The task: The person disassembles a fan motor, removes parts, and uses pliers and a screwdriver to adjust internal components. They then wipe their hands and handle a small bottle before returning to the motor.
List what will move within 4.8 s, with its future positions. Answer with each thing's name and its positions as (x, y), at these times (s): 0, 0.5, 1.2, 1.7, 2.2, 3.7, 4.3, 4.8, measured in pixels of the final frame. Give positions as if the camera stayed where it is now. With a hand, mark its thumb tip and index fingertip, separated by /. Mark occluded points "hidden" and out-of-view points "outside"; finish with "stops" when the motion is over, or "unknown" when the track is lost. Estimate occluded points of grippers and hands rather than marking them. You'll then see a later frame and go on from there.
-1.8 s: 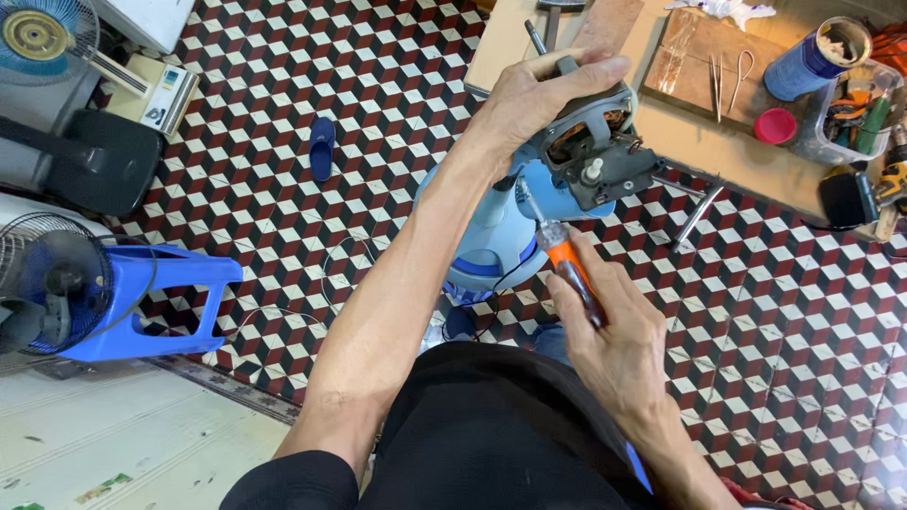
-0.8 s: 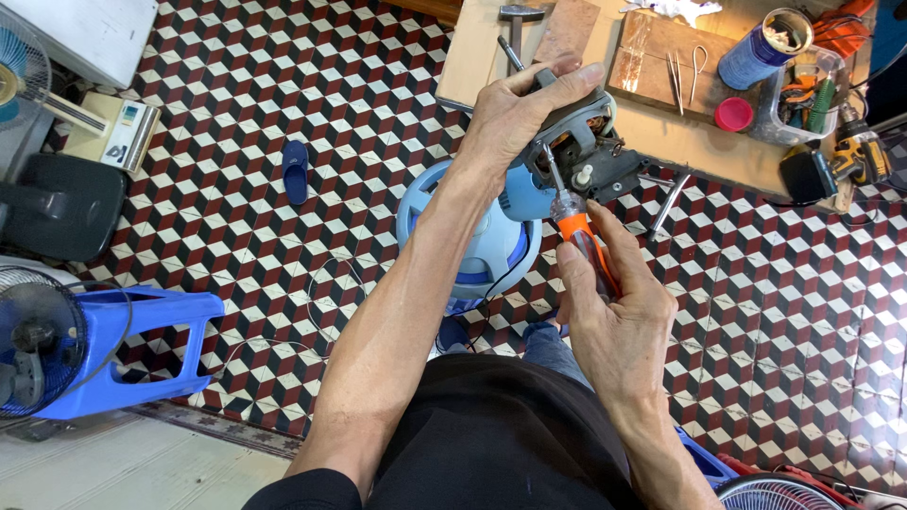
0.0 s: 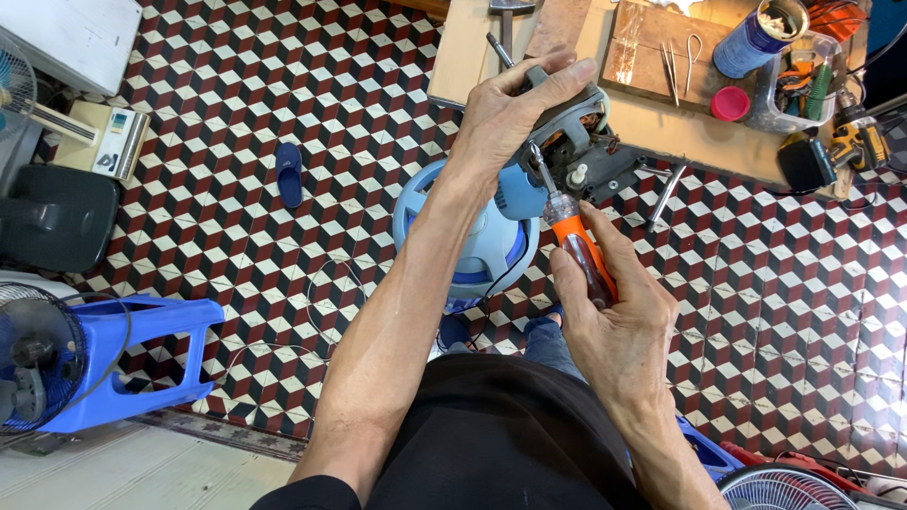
grey metal fan motor: (570, 133) (571, 131) (565, 141) (559, 140) (560, 142) (565, 158) stops
orange-handled screwdriver: (567, 228) (568, 224) (567, 230) (560, 231) (559, 231) (618, 228) (603, 235) (603, 240)
left hand: (578, 83)/(569, 62) (579, 79)/(570, 63) (559, 80)/(563, 80) (547, 79)/(555, 79) (551, 77)/(557, 75) (561, 88)/(555, 99) (562, 93)/(551, 105) (568, 96)/(551, 109)
right hand: (560, 257)/(590, 205) (562, 253)/(591, 200) (555, 243)/(601, 223) (555, 244)/(584, 229) (553, 241)/(580, 224) (629, 241)/(617, 228) (613, 247)/(603, 231) (611, 251)/(603, 238)

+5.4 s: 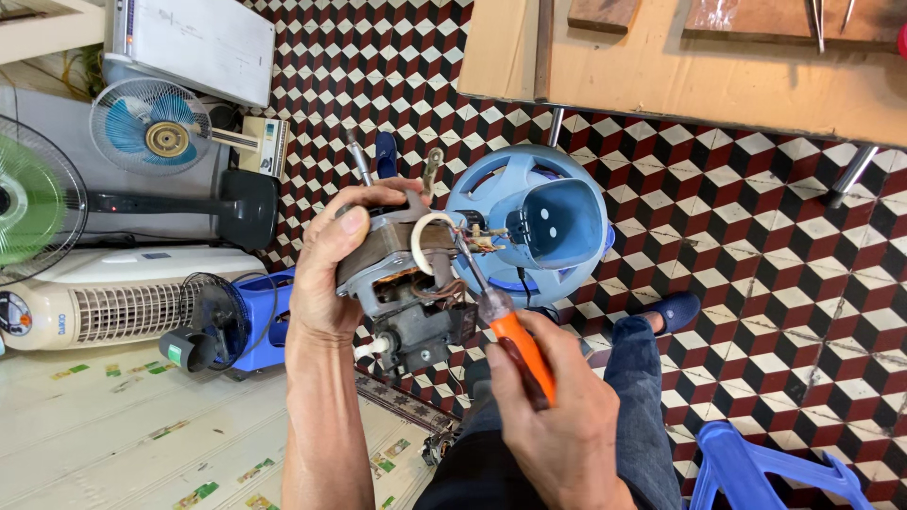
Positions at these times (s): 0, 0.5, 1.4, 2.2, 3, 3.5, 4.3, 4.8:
grey metal fan motor: (401, 275) (398, 276) (400, 275) (395, 278) (400, 282) (387, 215) (412, 165) (410, 160)
orange-handled screwdriver: (506, 327) (513, 346) (512, 344) (501, 357) (510, 339) (459, 394) (411, 313) (414, 305)
left hand: (357, 217)/(398, 200) (357, 222)/(401, 205) (361, 224)/(402, 207) (367, 237)/(400, 216) (362, 231)/(409, 203) (314, 174)/(377, 144) (337, 111)/(402, 98) (337, 111)/(402, 95)
right hand: (497, 351)/(526, 316) (509, 376)/(529, 339) (509, 369)/(528, 336) (490, 377)/(514, 348) (502, 362)/(510, 344) (452, 419)/(475, 383) (400, 330)/(426, 303) (405, 327)/(431, 296)

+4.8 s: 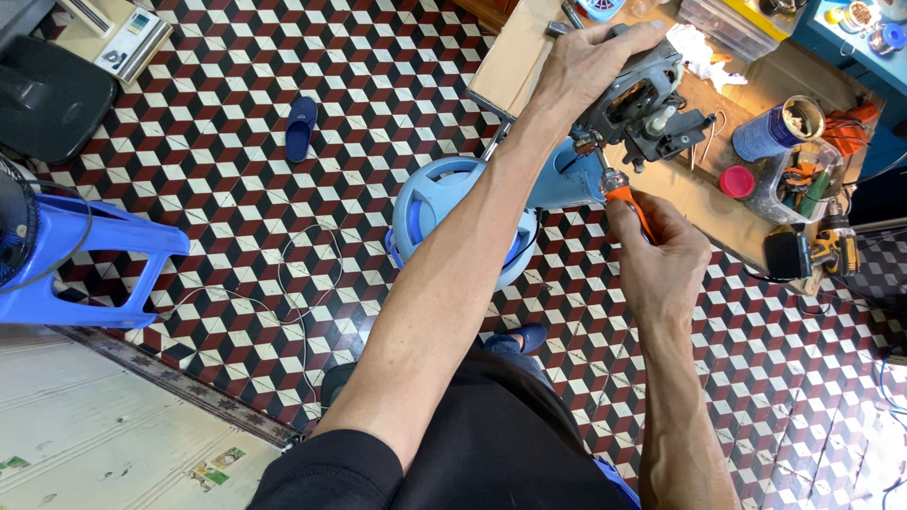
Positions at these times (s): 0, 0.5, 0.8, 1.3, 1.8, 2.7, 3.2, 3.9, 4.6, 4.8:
grey metal fan motor: (638, 99) (639, 102) (635, 103) (632, 101) (629, 103) (625, 106) (630, 110) (626, 117) (622, 142) (616, 143)
orange-handled screwdriver: (619, 194) (629, 195) (626, 197) (624, 196) (622, 197) (620, 197) (610, 199) (604, 204) (605, 226) (608, 268)
left hand: (652, 38)/(644, 58) (651, 41)/(646, 58) (647, 45)/(644, 62) (643, 46)/(640, 60) (640, 48)/(637, 62) (638, 47)/(632, 65) (640, 45)/(633, 56) (641, 52)/(629, 62) (636, 71)/(625, 84) (641, 73)/(626, 81)
right hand: (619, 204)/(623, 194) (627, 207)/(632, 191) (634, 203)/(620, 200) (630, 207)/(619, 202) (626, 204)/(619, 200) (617, 209)/(623, 196) (605, 209)/(613, 202) (606, 208)/(603, 204) (602, 239)/(604, 227) (609, 283)/(613, 267)

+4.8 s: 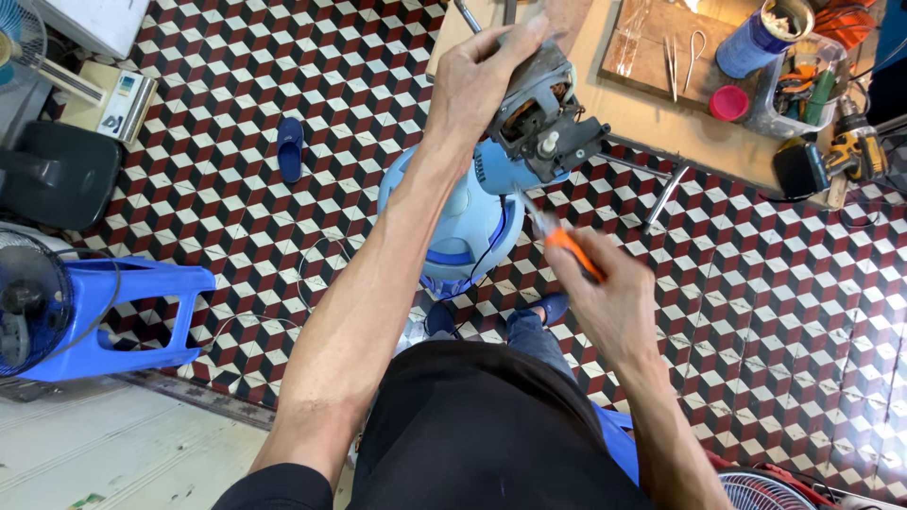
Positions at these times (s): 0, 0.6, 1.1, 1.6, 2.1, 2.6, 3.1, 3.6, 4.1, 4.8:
grey metal fan motor: (539, 111) (533, 117) (538, 106) (552, 92) (567, 75) (561, 63) (538, 72) (490, 105) (495, 106) (474, 103)
orange-handled screwdriver: (558, 238) (626, 194) (617, 155) (626, 129) (638, 115) (634, 97) (588, 155) (514, 198) (659, 188) (588, 233)
left hand: (536, 35)/(538, 46) (466, 15)/(468, 50) (472, 30)/(476, 65) (450, 57)/(463, 82) (456, 59)/(465, 61) (445, 56)/(471, 57) (478, 17)/(480, 50) (526, 123)/(457, 83) (497, 157)/(468, 69) (419, 150)/(487, 27)
right hand: (558, 253)/(566, 236) (623, 159)/(607, 178) (610, 130)/(606, 152) (636, 61)/(620, 84) (639, 51)/(629, 74) (635, 30)/(625, 48) (608, 85)/(587, 116) (510, 189)/(500, 187) (599, 193)/(602, 194) (550, 229)/(541, 241)

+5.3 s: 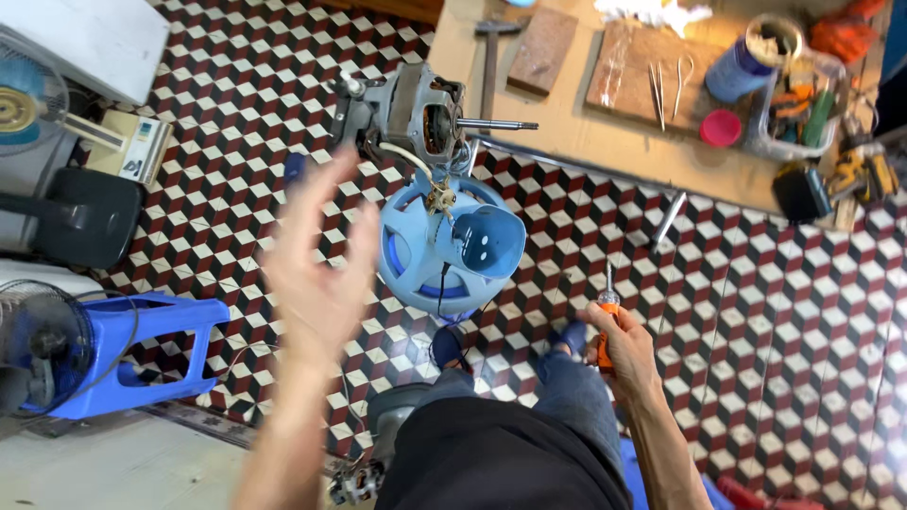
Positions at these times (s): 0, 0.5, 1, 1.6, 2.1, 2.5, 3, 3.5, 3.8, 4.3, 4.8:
grey metal fan motor: (404, 113) (404, 113) (437, 152) (415, 199) (468, 170) (458, 186) (508, 140) (508, 140) (508, 140) (508, 140) hidden
orange-handled screwdriver: (607, 315) (586, 152) (590, 199) (583, 212) (675, 144) (660, 45) (698, 36) stops
light blue fan stand: (448, 248) (448, 248) (470, 245) (460, 270) (476, 253) (472, 255) (484, 252) stops
left hand: (377, 219)/(339, 158) (487, 117)/(461, 104) (488, 220)/(477, 212) (467, 235)/(465, 229) (503, 214)/(477, 202) (504, 234)/(434, 236) (533, 312)/(495, 302) (489, 364)/(486, 293) (504, 302)/(520, 251) (616, 135)/(644, 115) (652, 70)/(668, 58)
right hand: (591, 305)/(581, 311) (570, 151)/(568, 155) (576, 193)/(577, 198) (567, 208)/(568, 211) (670, 154)/(665, 148) (649, 53)/(656, 36) (613, 173)/(590, 157) (599, 246)/(574, 239) (603, 253)/(584, 245) (723, 127)/(711, 126) (686, 51)/(688, 56)

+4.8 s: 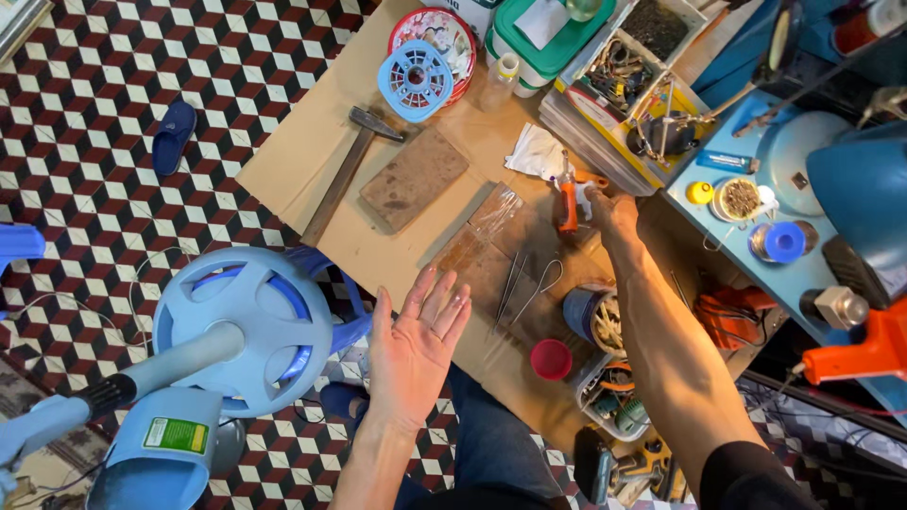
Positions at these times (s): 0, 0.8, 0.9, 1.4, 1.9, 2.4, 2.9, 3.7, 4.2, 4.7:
white tissue sheet: (540, 153) (575, 277) (572, 295) (569, 337) (571, 427) outside (477, 302) (497, 168) stops
small scrap of white tissue: hidden hidden hidden hidden hidden (396, 275) (370, 322) (386, 371) hidden hidden
left hand: (380, 291)/(435, 269) (452, 267)/(477, 247) (458, 276)/(476, 252) (488, 326)/(491, 289) (464, 330)/(475, 307) (400, 259)/(411, 243) (364, 307)/(384, 302) (387, 353)/(395, 335) (460, 219)/(456, 228) (634, 218)/(637, 201)
right hand: (588, 190)/(593, 194) (552, 273)/(552, 273) (547, 287)/(545, 282) (518, 316)/(493, 307) (548, 371)/(522, 353) (648, 441)/(627, 424) (504, 280)/(507, 270) (480, 226)/(489, 202) (663, 241)/(690, 222) (667, 228)/(688, 219)

